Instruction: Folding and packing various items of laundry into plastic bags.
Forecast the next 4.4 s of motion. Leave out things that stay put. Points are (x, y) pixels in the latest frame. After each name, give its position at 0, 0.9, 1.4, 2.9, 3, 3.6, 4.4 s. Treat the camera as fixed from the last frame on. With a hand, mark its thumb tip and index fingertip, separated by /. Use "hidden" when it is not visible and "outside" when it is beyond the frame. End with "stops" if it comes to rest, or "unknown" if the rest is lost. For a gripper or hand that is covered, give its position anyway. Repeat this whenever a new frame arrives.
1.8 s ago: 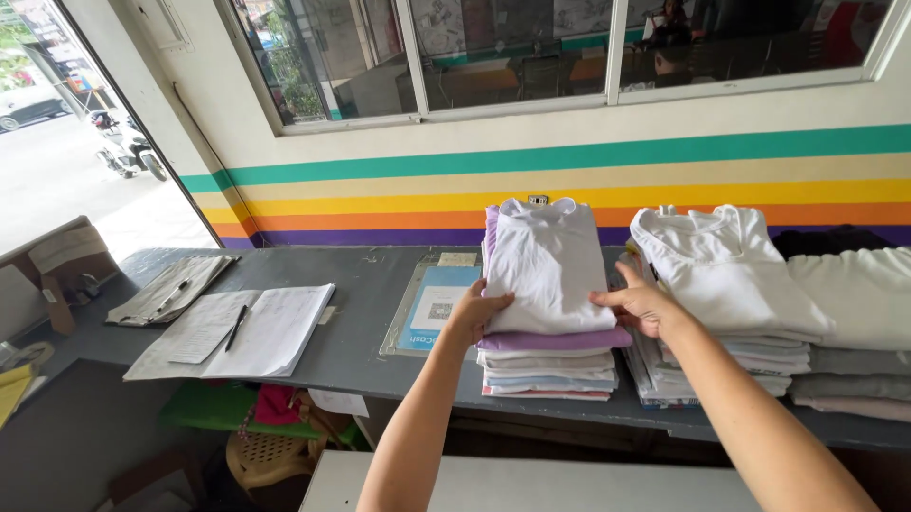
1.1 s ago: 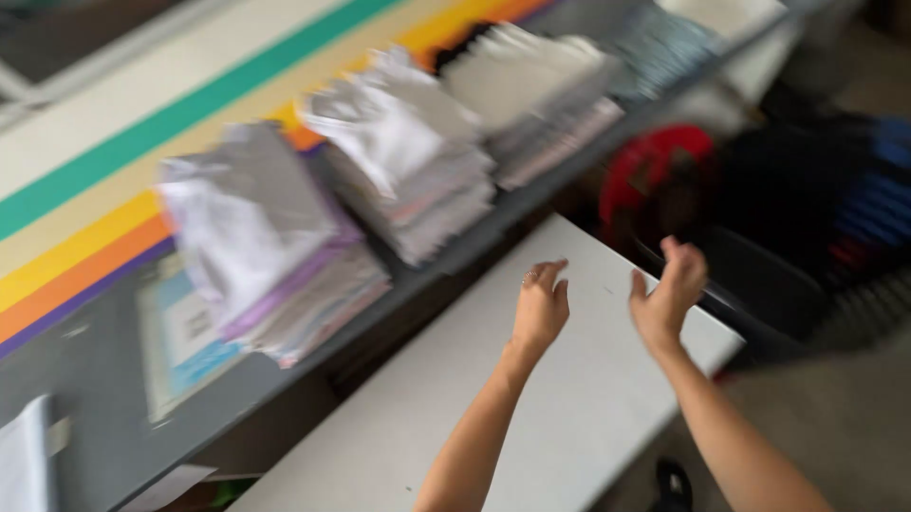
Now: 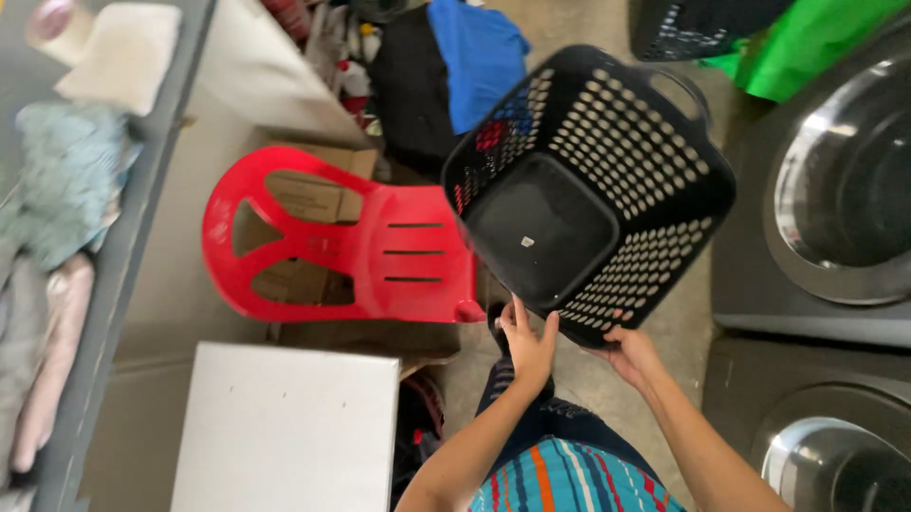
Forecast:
black plastic laundry basket: (584, 199) (684, 147) (685, 84) hidden hidden hidden hidden
roll of plastic bags: hidden outside outside outside outside (362, 113) (435, 284)
left hand: (555, 314)/(513, 292) (580, 161)/(569, 158) (579, 150)/(569, 152) (263, 59)/(265, 61) (261, 53)/(269, 53) (340, 121)/(349, 137) (426, 282)/(411, 284)
right hand: (605, 335)/(606, 318) (628, 222)/(618, 222) (656, 158)/(639, 169) outside (280, 30)/(271, 6) (362, 122)/(367, 134) (346, 112)/(331, 85)

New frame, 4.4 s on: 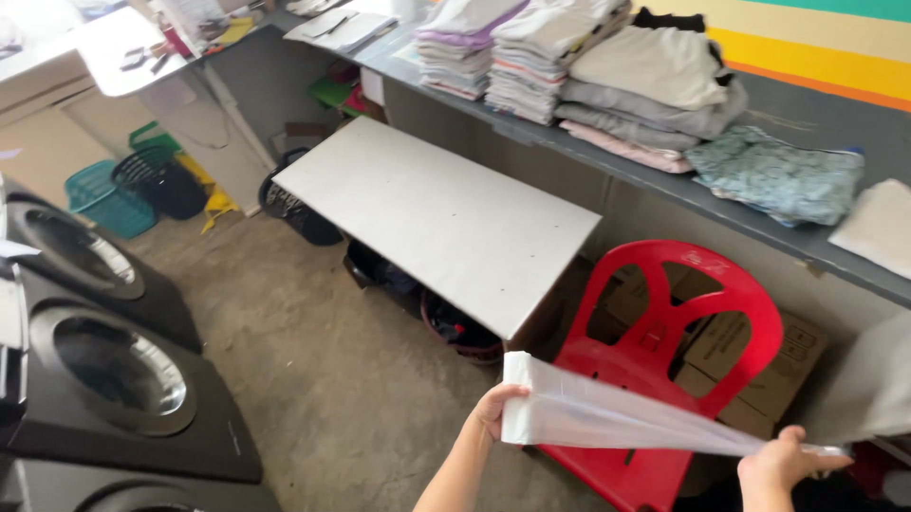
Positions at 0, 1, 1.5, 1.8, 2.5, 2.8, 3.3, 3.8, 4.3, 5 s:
roll of plastic bags: (517, 398) (451, 370) (570, 432) (619, 442) (794, 323) outside outside outside outside hidden
clear plastic bag: (641, 420) (554, 395) (535, 365) (557, 397) (843, 489) (851, 435) outside (803, 410) (686, 364) (601, 377)
left hand: (523, 393)/(535, 386) (459, 373)/(472, 351) (575, 421)/(589, 422) (646, 424)/(645, 429) (773, 297)/(790, 306) outside outside (760, 454)/(755, 464) (695, 375)/(691, 381) (561, 425)/(554, 422)
right hand: (770, 432)/(817, 435) (638, 384)/(632, 387) (619, 404)/(599, 386) (739, 456)/(703, 473) outside outside outside outside/(876, 392) (678, 443)/(715, 405) (645, 355)/(644, 355)

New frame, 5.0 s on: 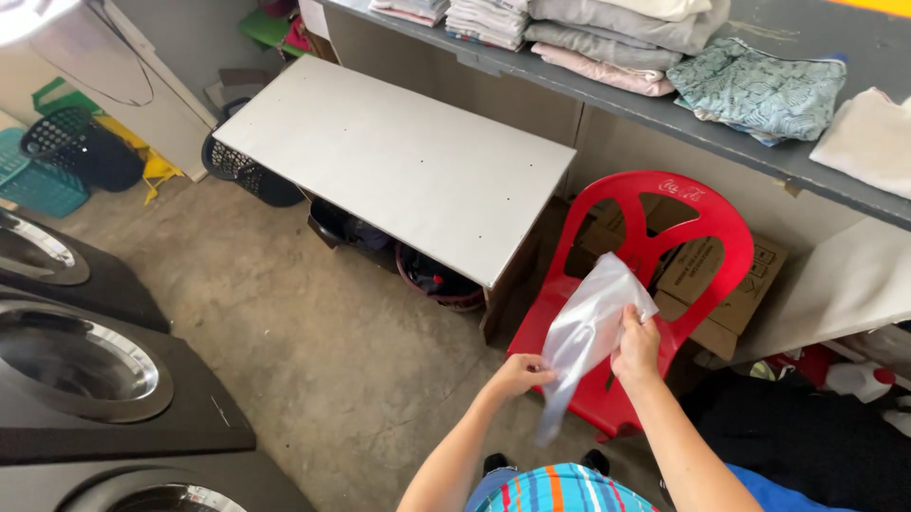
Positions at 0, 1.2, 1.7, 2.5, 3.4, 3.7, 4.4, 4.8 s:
clear plastic bag: (588, 327) (476, 282) (488, 291) (494, 288) (496, 341) (489, 322) (474, 315) (468, 341)
left hand: (551, 377)/(544, 375) (471, 322)/(474, 352) (473, 333)/(473, 339) (440, 333)/(434, 328) (457, 362)/(451, 351) (387, 366)/(391, 364) (473, 315)/(475, 315) (503, 338)/(507, 335)
right hand: (631, 302)/(629, 301) (475, 338)/(495, 313) (498, 346)/(499, 347) (560, 310)/(560, 315) (616, 301)/(608, 307) (616, 307)/(609, 305) (584, 315)/(580, 318) (513, 342)/(515, 341)

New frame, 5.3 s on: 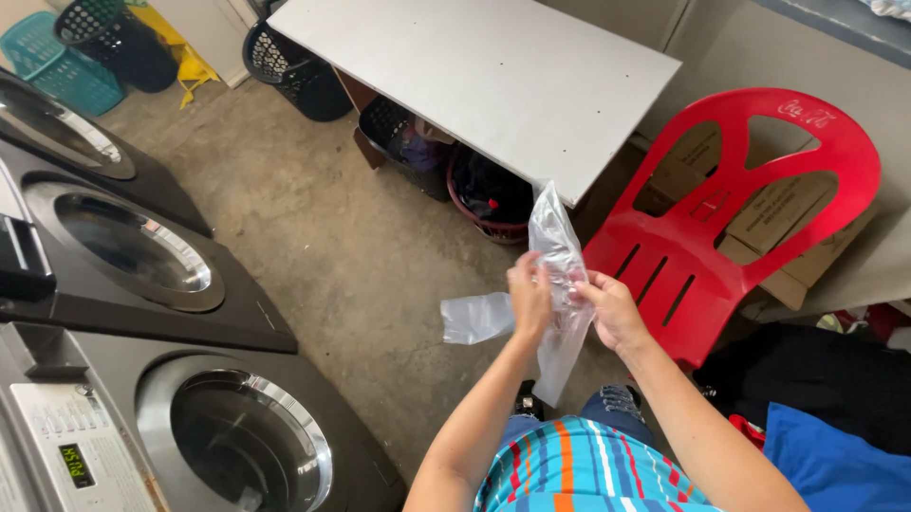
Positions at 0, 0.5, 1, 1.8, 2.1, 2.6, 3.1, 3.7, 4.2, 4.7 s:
clear plastic bag: (558, 284) (567, 298) (554, 293) (556, 273) (548, 259) (565, 270) (555, 302) (567, 295) (526, 310) (517, 304)
left hand: (552, 275)/(544, 256) (542, 250)/(543, 266) (533, 251)/(529, 265) (554, 264)/(523, 240) (591, 282)/(584, 274) (492, 267)/(488, 269) (564, 294)/(551, 222) (539, 252)/(542, 265) (416, 294)/(420, 287) (400, 304)/(385, 294)
right hand: (575, 284)/(577, 274) (603, 265)/(604, 260) (583, 277)/(584, 268) (578, 281)/(590, 280) (583, 273)/(596, 280) (660, 254)/(657, 262) (605, 244)/(600, 247) (621, 298)/(630, 299) (624, 312)/(600, 279) (623, 324)/(610, 304)

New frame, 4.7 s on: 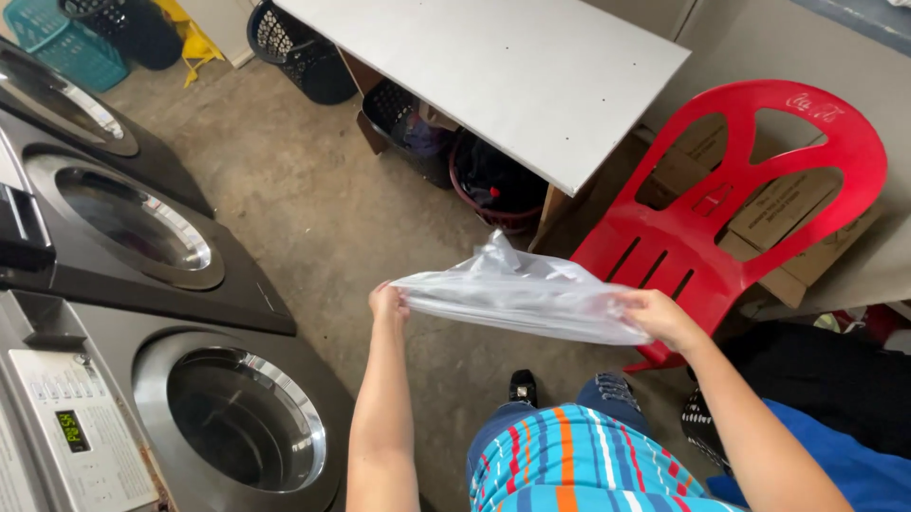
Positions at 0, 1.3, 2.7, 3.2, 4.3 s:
clear plastic bag: (520, 294) (543, 316) (503, 290) (544, 294) (690, 315)
left hand: (402, 291)/(387, 279) (424, 320)/(421, 311) (409, 313)/(397, 290) (461, 324)/(456, 307) (625, 266)/(618, 267)
right hand: (625, 318)/(612, 298) (670, 315)/(674, 325) (597, 340)/(594, 305) (646, 340)/(652, 299) (786, 373)/(775, 373)

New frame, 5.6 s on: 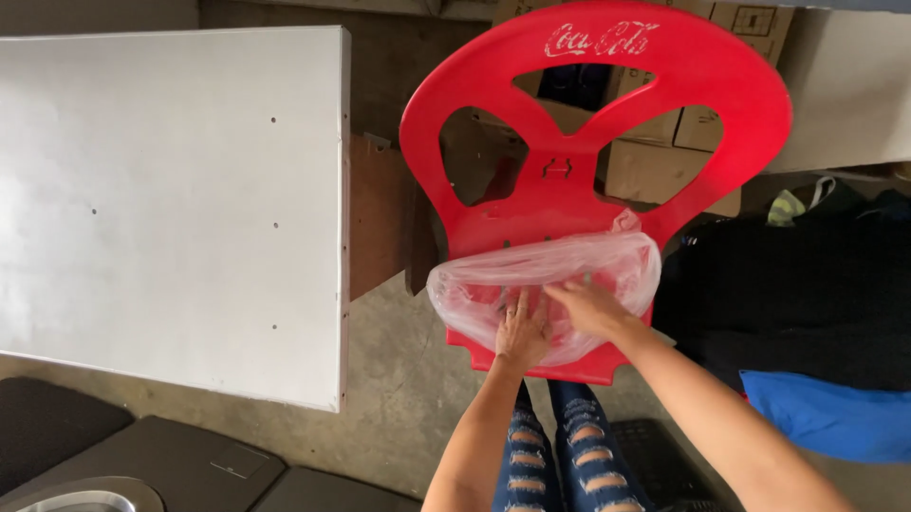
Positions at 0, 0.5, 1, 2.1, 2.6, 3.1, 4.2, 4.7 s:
clear plastic bag: (544, 292) (551, 287) (554, 277) hidden hidden (455, 471) (455, 471) (411, 257)
stack of folded shorts, cream pair on top: hidden hidden hidden outside outside (307, 24) (560, 275) (530, 275)
left hand: (548, 333)/(544, 304) (518, 306)/(518, 276) (526, 282)/(523, 257) (85, 37)/(34, 26) outside (152, 113)/(233, 124) (496, 259)/(475, 259) (445, 279)/(450, 276)
right hand: (568, 306)/(549, 289) (573, 297)/(573, 244) (572, 281)/(571, 251) outside unknown

